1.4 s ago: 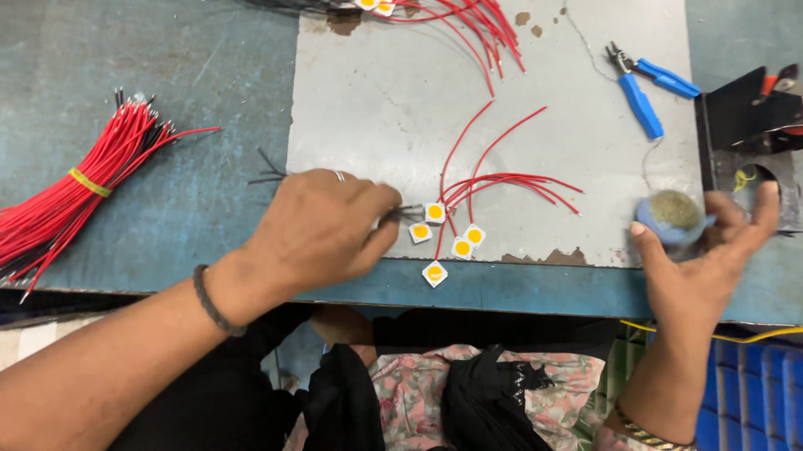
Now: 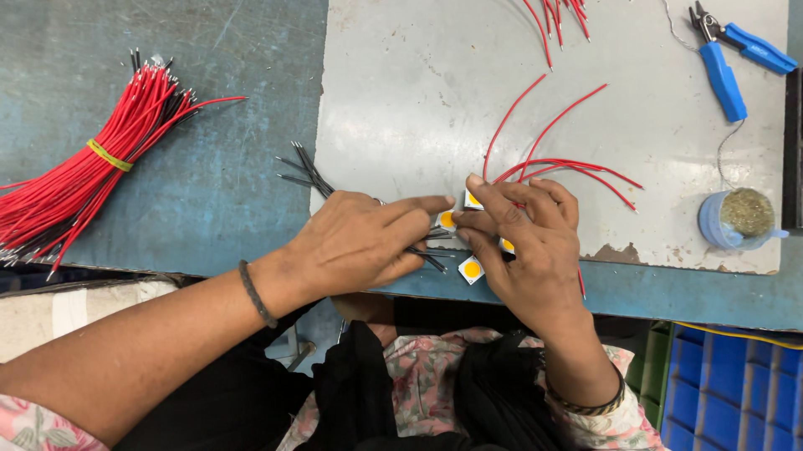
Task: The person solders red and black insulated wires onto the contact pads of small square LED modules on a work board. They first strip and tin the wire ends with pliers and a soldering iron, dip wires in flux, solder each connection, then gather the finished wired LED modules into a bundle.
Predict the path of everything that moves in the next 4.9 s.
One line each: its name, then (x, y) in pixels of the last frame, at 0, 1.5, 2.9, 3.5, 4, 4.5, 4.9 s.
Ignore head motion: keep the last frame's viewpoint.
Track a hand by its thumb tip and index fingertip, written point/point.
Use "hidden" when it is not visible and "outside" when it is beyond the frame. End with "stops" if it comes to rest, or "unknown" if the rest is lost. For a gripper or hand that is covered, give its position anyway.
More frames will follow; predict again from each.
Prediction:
bunch of black wires: (358, 213) (357, 208) (340, 208) (357, 205) (343, 205) stops
left hand: (416, 257)/(420, 224) (413, 247)/(418, 219) (406, 250)/(410, 222) (425, 248)/(434, 210) (413, 247)/(417, 217) (407, 247)/(401, 224) (408, 250)/(403, 224)
right hand: (463, 227)/(473, 175) outside outside outside outside outside outside

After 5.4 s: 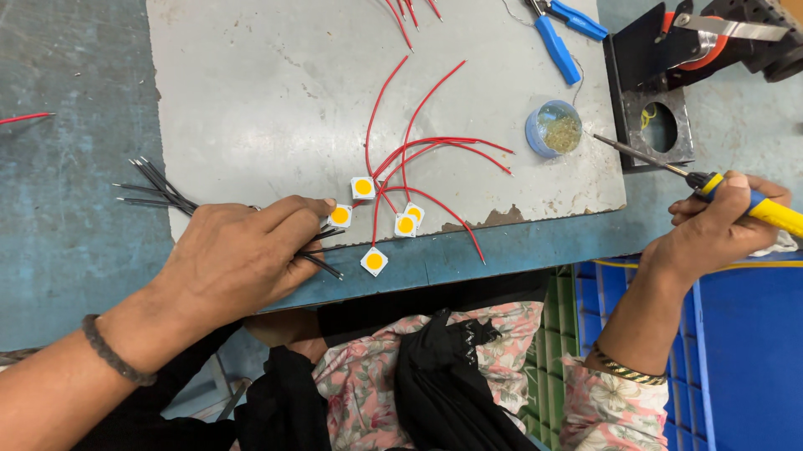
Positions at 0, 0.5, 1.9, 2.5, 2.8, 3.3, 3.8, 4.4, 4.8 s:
yellow and blue soldering iron: (711, 185) (710, 185) (708, 174) (699, 198) (649, 195) (529, 217) (501, 220) (501, 222) (504, 216)
bunch of black wires: (223, 222) (223, 223) (224, 223) (233, 222) (248, 220) (257, 223) (267, 223) (270, 224) (275, 224)
square LED module with red lead: (340, 215) (339, 216) (341, 216) (344, 213) (350, 211) (354, 210) (362, 209) stops
left hand: (319, 255)/(310, 228) (319, 253)/(308, 228) (320, 251)/(308, 228) (324, 252)/(321, 220) (329, 250)/(335, 207) (327, 246)/(333, 212) (339, 248)/(338, 218) stops
right hand: (739, 182)/(728, 188) (736, 180)/(727, 186) (742, 173)/(743, 174) (726, 193)/(695, 209) (677, 198)/(652, 198) (536, 208)/(531, 205) (497, 209)/(499, 205) (501, 212)/(504, 202) (504, 207)/(506, 204)

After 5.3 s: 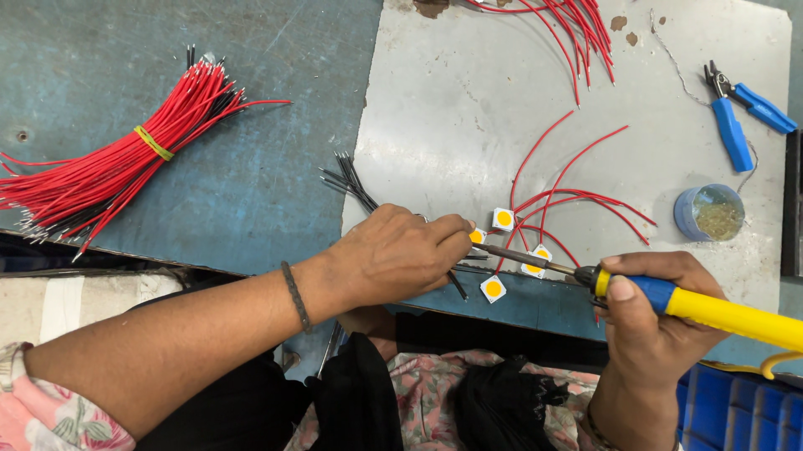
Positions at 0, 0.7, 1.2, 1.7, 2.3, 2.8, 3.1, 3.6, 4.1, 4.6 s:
yellow and blue soldering iron: (617, 284) (615, 285) (647, 287) (668, 289) (623, 294) (650, 293) (619, 239) (541, 147) (563, 203) (521, 223)
bunch of black wires: (391, 227) (390, 226) (391, 226) (383, 218) (386, 209) (381, 197) (370, 173) (363, 178) (360, 164) (357, 223)
square LED module with red lead: (477, 236) (476, 236) (476, 238) (471, 235) (475, 222) (473, 202) (472, 174) (472, 184) (456, 137) (458, 138)
square LED module with red lead: (503, 219) (503, 219) (503, 219) (503, 219) (503, 219) (503, 219) (503, 219) (501, 182) (488, 238) (459, 244)
left hand: (442, 265)/(452, 240) (444, 267)/(451, 243) (443, 268)/(455, 242) (439, 264)/(451, 234) (451, 245)/(459, 217) (442, 213)/(448, 193) (429, 192)/(432, 178) (419, 210)/(428, 201) (439, 160)/(426, 151) (428, 256)/(428, 245)
right hand: (623, 275)/(623, 271) (618, 275)/(619, 273) (662, 282)/(660, 279) (699, 291)/(692, 279) (620, 283)/(615, 278) (663, 291)/(656, 279) (594, 258)/(622, 229) (494, 194)/(528, 136) (481, 249)/(545, 200) (464, 252)/(508, 224)

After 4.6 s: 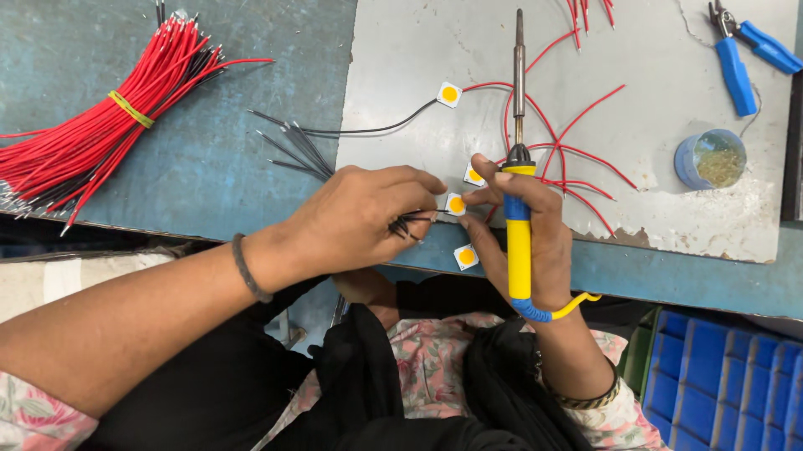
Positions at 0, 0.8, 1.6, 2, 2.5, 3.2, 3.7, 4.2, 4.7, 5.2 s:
yellow and blue soldering iron: (518, 182) (664, 229) (606, 253) (603, 256) (607, 245) (610, 245) (617, 248) (605, 246) (641, 241) (690, 236)
bunch of black wires: (351, 190) (362, 195) (369, 188) (369, 187) (371, 184) (373, 186) (372, 184) stops
left hand: (425, 220)/(425, 209) (425, 230)/(447, 199) (429, 225)/(444, 201) (431, 224)/(451, 196) (438, 225)/(449, 198) (440, 225)/(443, 201) stops
right hand: (462, 215)/(505, 183) (655, 261)/(691, 210) (608, 251)/(610, 235) (605, 252)/(609, 234) (611, 243)/(613, 228) (611, 239)/(616, 223) (615, 245)/(620, 228) (605, 241)/(610, 225) (652, 239)/(651, 221) (707, 243)/(699, 232)

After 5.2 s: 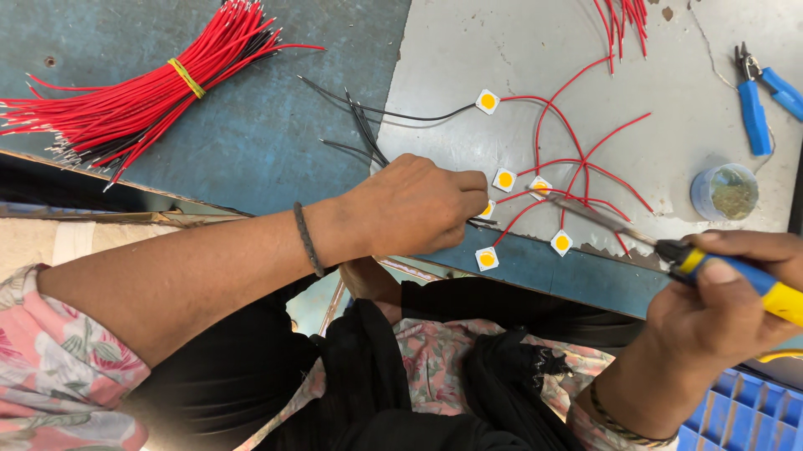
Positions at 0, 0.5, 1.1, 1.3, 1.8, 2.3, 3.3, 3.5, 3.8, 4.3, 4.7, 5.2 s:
yellow and blue soldering iron: (698, 264) (627, 254) (630, 257) (626, 255) (646, 263) (742, 269) (633, 210) (547, 179) (527, 183) (524, 188) (534, 190) (713, 269)
bunch of black wires: (399, 178) (403, 176) (403, 176) (403, 176) (402, 176) (406, 174) (402, 176) (389, 172) (386, 176) (382, 165) (383, 164) (392, 162)
square LED module with red lead: (486, 209) (492, 204) (494, 204) (493, 203) (493, 204) (494, 211) (481, 168) (477, 157) stops
left hand: (457, 223)/(458, 209) (457, 221)/(460, 208) (458, 222)/(461, 209) (459, 222)/(463, 209) (458, 222)/(463, 209) (460, 229)/(470, 210) (482, 191)/(493, 169) (458, 202)/(458, 184) (458, 212)/(461, 198) (453, 211)/(462, 194) (449, 207)/(471, 188) (465, 200)/(481, 188)
right hand: (714, 272)/(707, 261) (632, 248)/(634, 234) (640, 251)/(640, 236) (630, 251)/(632, 234) (655, 259)/(654, 242) (768, 286)/(763, 266) (603, 232)/(626, 209) (510, 205)/(538, 180) (493, 200)/(518, 175) (481, 207)/(514, 177) (498, 204)/(528, 181) (742, 306)/(723, 260)

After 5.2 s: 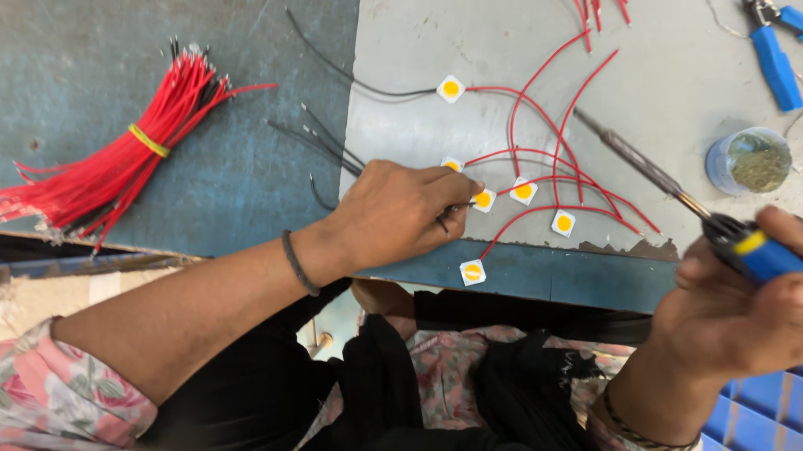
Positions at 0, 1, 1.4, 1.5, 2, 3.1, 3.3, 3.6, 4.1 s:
yellow and blue soldering iron: (750, 248) (672, 246) (668, 243) (673, 241) (654, 247) outside outside outside outside
bunch of black wires: (376, 179) (394, 174) (396, 175) (396, 175) (399, 176) (354, 177) stops
square LED module with red lead: (483, 199) (494, 194) (496, 193) (496, 193) (498, 194) (462, 198) stops
left hand: (458, 207)/(472, 191) (469, 203)/(475, 194) (473, 208)/(473, 196) (473, 210)/(472, 196) (473, 212)/(473, 194) (435, 210)/(438, 199) (433, 208)/(432, 202) (436, 208)/(438, 201) (436, 205)/(444, 197)
right hand: (789, 289)/(763, 235) (698, 241)/(701, 231) (691, 238)/(698, 228) (697, 240)/(702, 228) (672, 238)/(682, 231) outside outside outside outside

